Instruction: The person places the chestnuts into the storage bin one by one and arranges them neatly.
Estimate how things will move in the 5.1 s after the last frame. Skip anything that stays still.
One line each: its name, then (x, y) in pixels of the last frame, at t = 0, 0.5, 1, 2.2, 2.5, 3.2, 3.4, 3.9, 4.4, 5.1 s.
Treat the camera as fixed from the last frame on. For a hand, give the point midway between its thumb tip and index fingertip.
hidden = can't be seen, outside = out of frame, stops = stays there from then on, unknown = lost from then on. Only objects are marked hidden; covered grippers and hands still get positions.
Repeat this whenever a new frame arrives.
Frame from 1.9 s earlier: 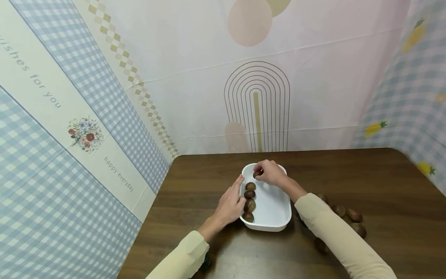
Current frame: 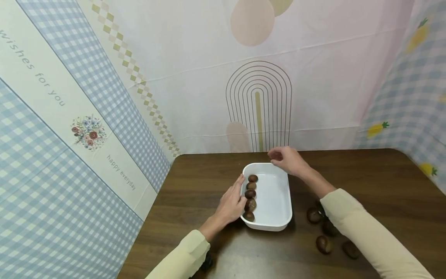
brown chestnut: (314, 215) (314, 215) (314, 215) (314, 216) (314, 215) (310, 198) (305, 191) (279, 195) (267, 209) (261, 218)
right hand: (272, 158) (301, 163) (319, 189) (310, 215) (310, 215) (308, 197) (302, 190) (278, 195) (265, 209) (259, 218)

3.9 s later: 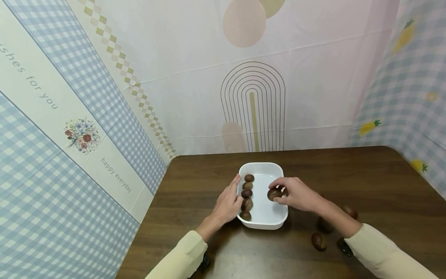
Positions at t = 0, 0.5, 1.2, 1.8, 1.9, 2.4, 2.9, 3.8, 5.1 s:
brown chestnut: (275, 195) (262, 208) (257, 217) stops
brown chestnut: (317, 198) (317, 198) (317, 198) (317, 198) (317, 198) (317, 198) (317, 198) (317, 196) (309, 189)
right hand: (274, 194) (260, 208) (255, 217) (257, 206) (259, 201) (292, 174) (315, 177) (316, 195) (307, 189)

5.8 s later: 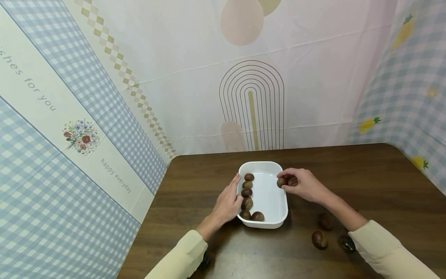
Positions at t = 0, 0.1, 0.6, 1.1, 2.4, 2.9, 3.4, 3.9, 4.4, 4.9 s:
brown chestnut: (282, 182) (277, 184) (263, 207) (262, 207) (255, 207) stops
right hand: (282, 182) (277, 184) (265, 192) (263, 204) (256, 206) (261, 191) (303, 166) (326, 191) (333, 203) (332, 206)

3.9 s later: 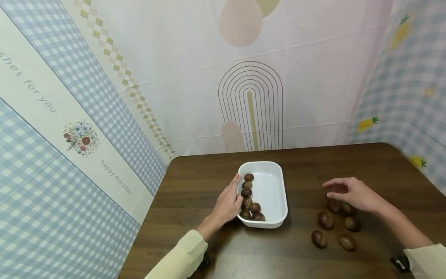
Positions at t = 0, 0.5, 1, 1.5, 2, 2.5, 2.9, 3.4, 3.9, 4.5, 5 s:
brown chestnut: (334, 205) (334, 205) (333, 205) (333, 204) (328, 195) (304, 179) (283, 177) (264, 184) (258, 192) (257, 195) (258, 196)
right hand: (325, 190) (331, 202) (330, 205) (329, 204) (324, 194) (302, 179) (282, 176) (263, 185) (257, 192) (256, 194) (256, 186)

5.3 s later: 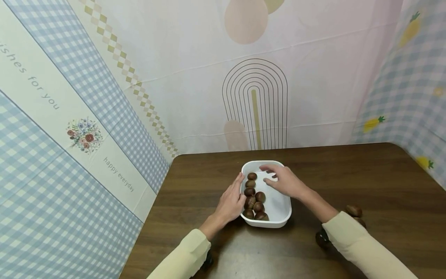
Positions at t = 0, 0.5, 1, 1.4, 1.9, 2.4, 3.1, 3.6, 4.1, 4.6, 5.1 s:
brown chestnut: (354, 211) (354, 211) (354, 211) (354, 211) (354, 210) (353, 209) (353, 205) (345, 194) (320, 181) (282, 177) (264, 183)
right hand: (263, 173) (292, 162) (328, 175) (349, 195) (351, 207) (350, 209) (351, 203) (342, 194) (316, 181) (281, 176) (263, 182)

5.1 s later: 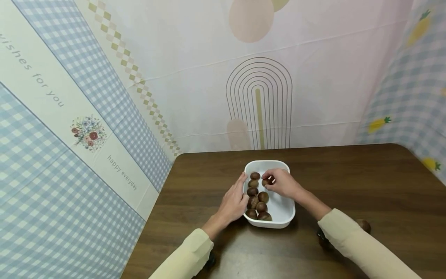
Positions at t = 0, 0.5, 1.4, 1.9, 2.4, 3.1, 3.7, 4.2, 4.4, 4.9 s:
brown chestnut: (364, 226) (364, 226) (364, 226) (364, 226) (364, 226) (364, 226) (361, 225) (362, 225) (362, 223) (358, 205)
right hand: (266, 182) (263, 186) (265, 179) (298, 168) (333, 193) (350, 214) (355, 221) (356, 223) (357, 221) (354, 204)

